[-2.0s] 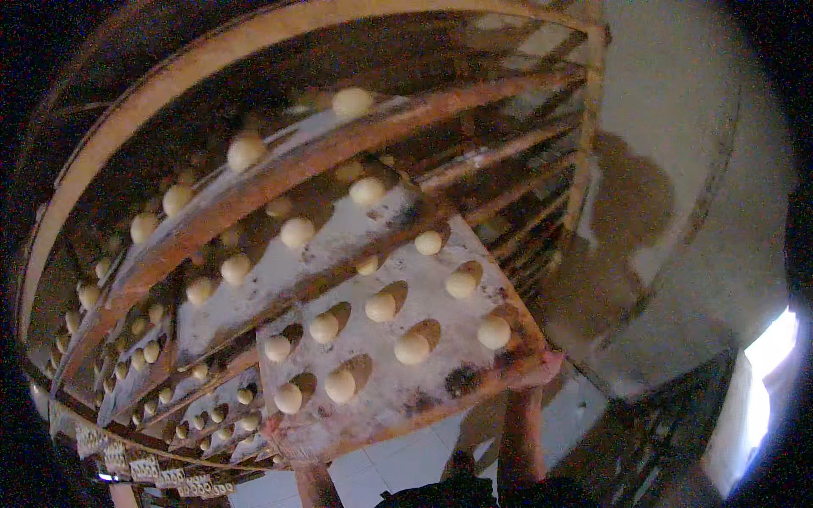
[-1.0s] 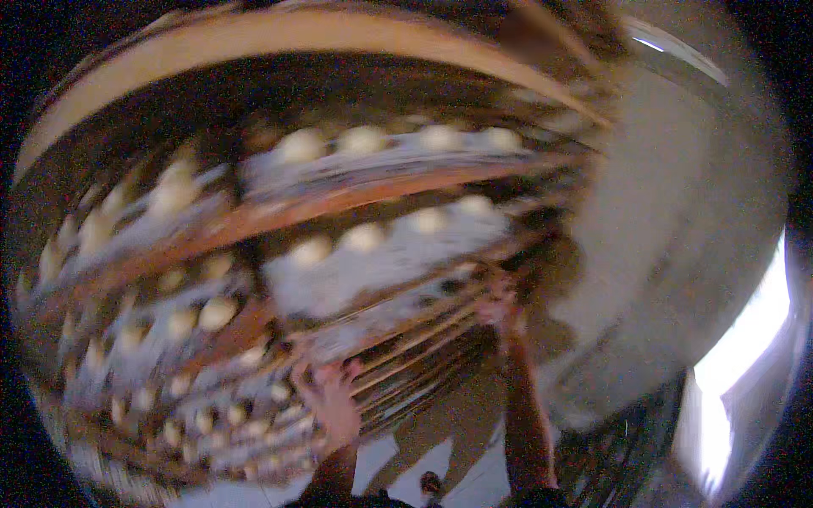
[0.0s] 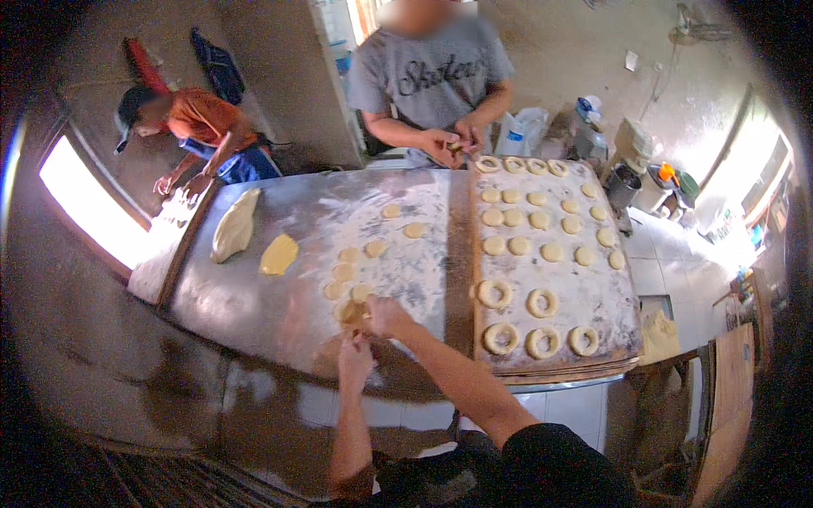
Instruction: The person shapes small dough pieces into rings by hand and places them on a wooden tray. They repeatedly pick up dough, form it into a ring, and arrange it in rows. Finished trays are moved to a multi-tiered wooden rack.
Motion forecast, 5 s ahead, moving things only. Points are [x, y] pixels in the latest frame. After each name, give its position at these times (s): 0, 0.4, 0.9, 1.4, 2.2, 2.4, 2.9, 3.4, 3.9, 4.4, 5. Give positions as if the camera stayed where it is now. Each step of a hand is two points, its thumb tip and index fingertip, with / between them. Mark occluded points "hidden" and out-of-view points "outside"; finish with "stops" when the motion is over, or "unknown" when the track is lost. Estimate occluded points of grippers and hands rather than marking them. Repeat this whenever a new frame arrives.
dough piece shaped into a ring: [362, 312] [409, 331] [434, 318] [505, 278] [585, 300] [570, 301] [539, 298] [575, 297] stops
dough piece shaped into a ring: [345, 309] [345, 309] [345, 309] [345, 309] [345, 309] [345, 309] [345, 309] [357, 297] [369, 286] [468, 265] [604, 310]
left hand: [362, 333]/[360, 331] [404, 336]/[395, 330] [420, 312]/[420, 293] [499, 289]/[500, 289] [587, 270]/[574, 254] [565, 288]/[556, 256] [526, 295]/[516, 262] [362, 316]/[357, 315] [365, 295]/[354, 280] [454, 278]/[450, 266] [602, 292]/[598, 292]
right hand: [362, 319]/[368, 307] [413, 335]/[414, 313] [451, 304]/[442, 284] [517, 287]/[505, 278] [590, 262]/[594, 253] [575, 294]/[589, 266] [540, 287]/[545, 258] [361, 296]/[369, 288] [368, 291]/[366, 266] [467, 264]/[456, 248] [609, 295]/[597, 283]

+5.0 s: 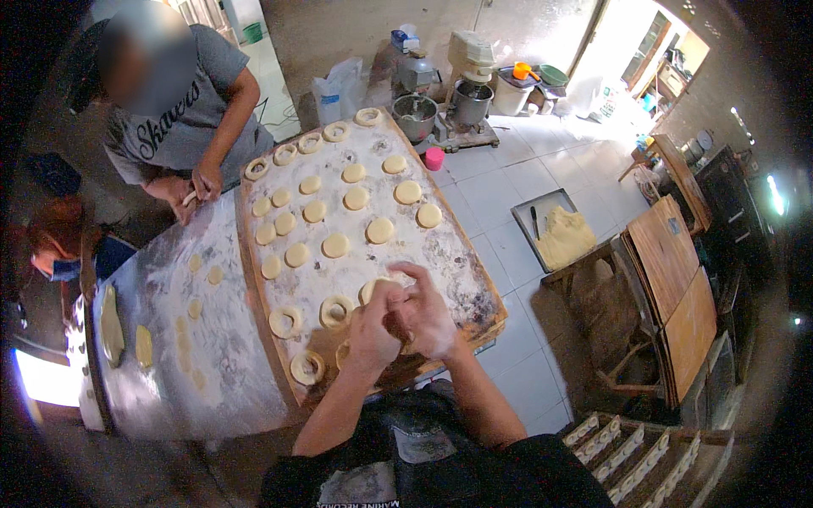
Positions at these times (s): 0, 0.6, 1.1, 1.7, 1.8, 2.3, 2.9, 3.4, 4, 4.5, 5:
dough piece shaped into a ring: [401, 317] [452, 313] [448, 325] stops
dough piece shaped into a ring: hidden hidden hidden hidden [192, 337] [173, 354] [208, 360] [351, 322] [500, 293] [482, 300] [483, 309]
left hand: [395, 294]/[395, 289] [440, 321]/[430, 280] [432, 326]/[423, 284] [215, 387]/[209, 381] [204, 385]/[200, 380] [175, 360]/[175, 356] [207, 354]/[191, 343] [327, 305]/[333, 303] [474, 273]/[473, 270] [475, 285]/[458, 250] [479, 306]/[472, 260]
right hand: [402, 297]/[397, 272] [449, 327]/[471, 271] [469, 320]/[492, 274] [204, 337]/[208, 328] [195, 334]/[199, 325] [186, 358]/[176, 325] [220, 360]/[203, 334] [345, 304]/[336, 282] [523, 276]/[497, 248] [490, 289]/[518, 255] [486, 309]/[510, 266]

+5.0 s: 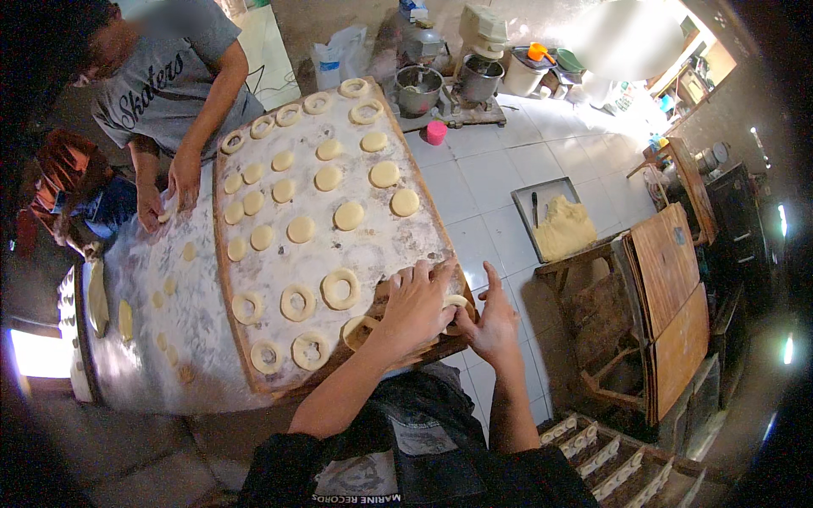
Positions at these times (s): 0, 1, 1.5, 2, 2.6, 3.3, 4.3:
dough piece shaped into a ring: hidden [190, 353] [164, 365] [172, 324] [377, 277] [390, 279] [390, 281]
left hand: [452, 307]/[448, 256] [191, 375]/[199, 375] [173, 370]/[159, 359] [179, 338]/[177, 322] [347, 253]/[352, 249] [368, 292]/[348, 246] [397, 326]/[375, 278]
right hand: [460, 311]/[493, 266] [189, 354]/[185, 343] [161, 358]/[145, 341] [165, 330]/[171, 305] [400, 240]/[371, 228] [389, 291]/[398, 234] [406, 359]/[411, 333]

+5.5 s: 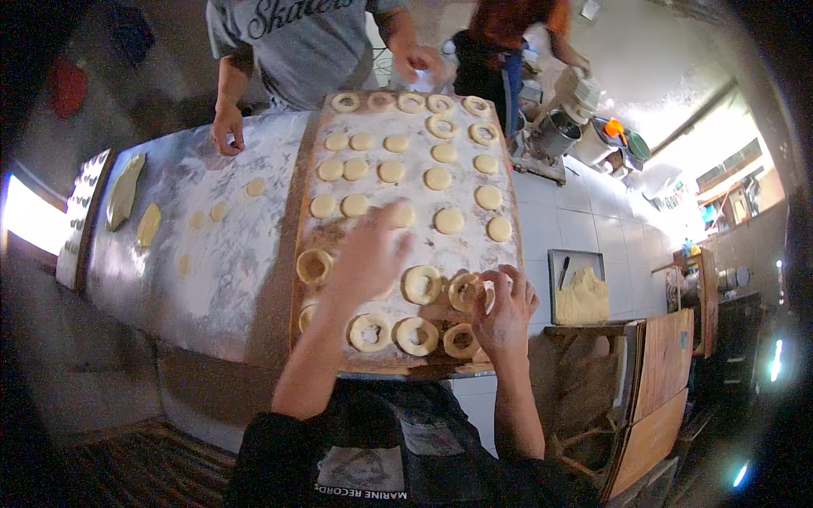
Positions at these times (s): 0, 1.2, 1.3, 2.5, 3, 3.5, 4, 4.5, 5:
dough piece shaped into a ring: [184, 264] [177, 274] [175, 276] [512, 278] [509, 295] stops
dough piece shaped into a ring: [499, 229] [499, 229] [499, 229] [499, 229] [499, 229] [499, 229] [499, 229] [499, 229] [389, 241]
flat dough disc: [448, 221] [448, 221] [448, 221] [448, 221] [448, 221] [436, 220] [425, 219] [270, 220] [201, 249]
left hand: [406, 242]/[398, 207] [180, 284]/[179, 282] [177, 287]/[174, 283] [503, 246]/[500, 243] [521, 258]/[511, 228] [464, 229]/[456, 200] [396, 211]/[392, 192] [271, 251]/[271, 245] [202, 275]/[196, 262]
right hand: [480, 293]/[485, 278] [184, 280]/[180, 257] [182, 283]/[177, 259] [561, 266]/[532, 236] [531, 264]/[556, 254] [514, 263]/[529, 246] [420, 219]/[419, 205] [282, 225]/[294, 206] [212, 246]/[216, 234]

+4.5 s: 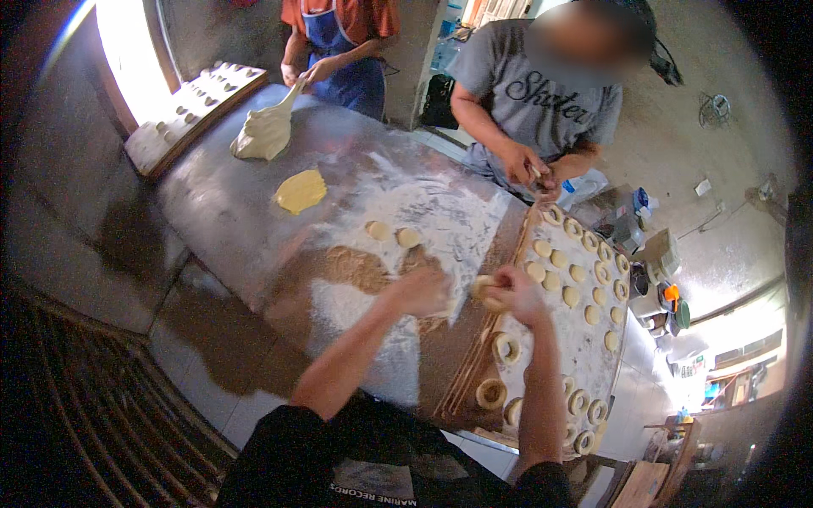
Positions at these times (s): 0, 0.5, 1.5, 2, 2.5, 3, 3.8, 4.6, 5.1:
dough piece shaped into a ring: [612, 340] [545, 326] [382, 283] [378, 267] [454, 280] [559, 343] [553, 331] [554, 342] [554, 342]
dough piece shaped into a ring: [571, 295] [571, 295] [571, 295] [571, 295] [571, 295] [571, 295] [571, 295] [384, 258] [374, 260]
dough piece shaped into a ring: [526, 300] [526, 300] [526, 300] [526, 300] [526, 300] [526, 300] [526, 300] [403, 302] [398, 306]
flat dough disc: [485, 290] [370, 261] [379, 310] stops
left hand: [441, 303]/[440, 296] [346, 280]/[344, 262] [352, 269]/[354, 253] [371, 266]/[370, 245] [442, 274]/[448, 267] [554, 324]/[559, 316] [537, 337]/[540, 304] [392, 300]/[388, 287] [375, 268]/[371, 260]
right hand: [482, 294]/[494, 283] [376, 261]/[383, 251] [379, 283]/[387, 272] [374, 262]/[381, 234] [480, 284]/[469, 257] [582, 324]/[572, 312] [544, 334]/[566, 313] [382, 260]/[389, 242] [379, 254]/[391, 231]

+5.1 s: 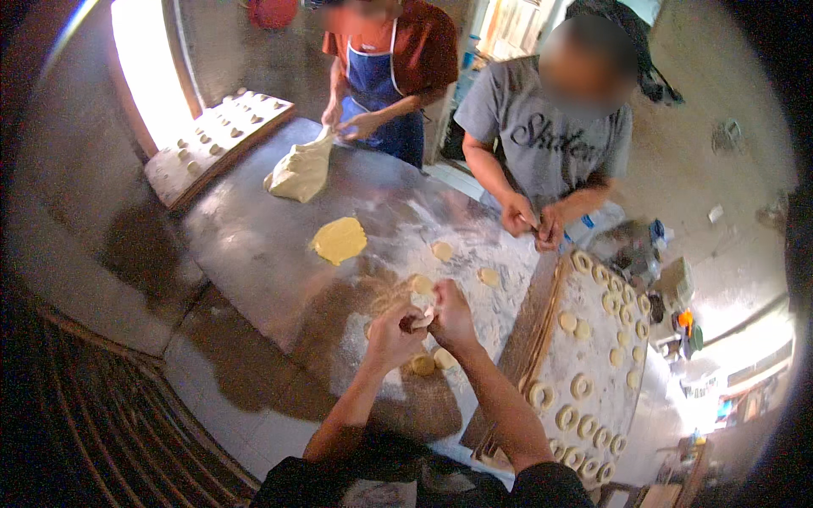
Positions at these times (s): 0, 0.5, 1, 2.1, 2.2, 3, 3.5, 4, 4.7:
dough piece shaped into a ring: [422, 319] [441, 333] [546, 358] [542, 357] [557, 365] stops
dough piece shaped into a ring: [443, 357] [443, 357] [443, 357] [443, 357] [441, 354] [419, 330] [484, 353] [613, 389] [596, 384]
left hand: [420, 324]/[416, 317] [435, 331]/[426, 312] [528, 340]/[531, 338] [514, 354]/[515, 318] [472, 358]/[463, 334] [414, 333]/[416, 316] [474, 333]/[475, 332] [609, 370]/[608, 370] [595, 377]/[602, 352]
right hand: [422, 309]/[434, 286] [451, 322]/[442, 295] [553, 355]/[542, 332] [529, 347]/[538, 327] [481, 360]/[481, 345] [421, 325]/[434, 301] [530, 347]/[497, 332] [633, 373]/[624, 360] [587, 384]/[611, 365]

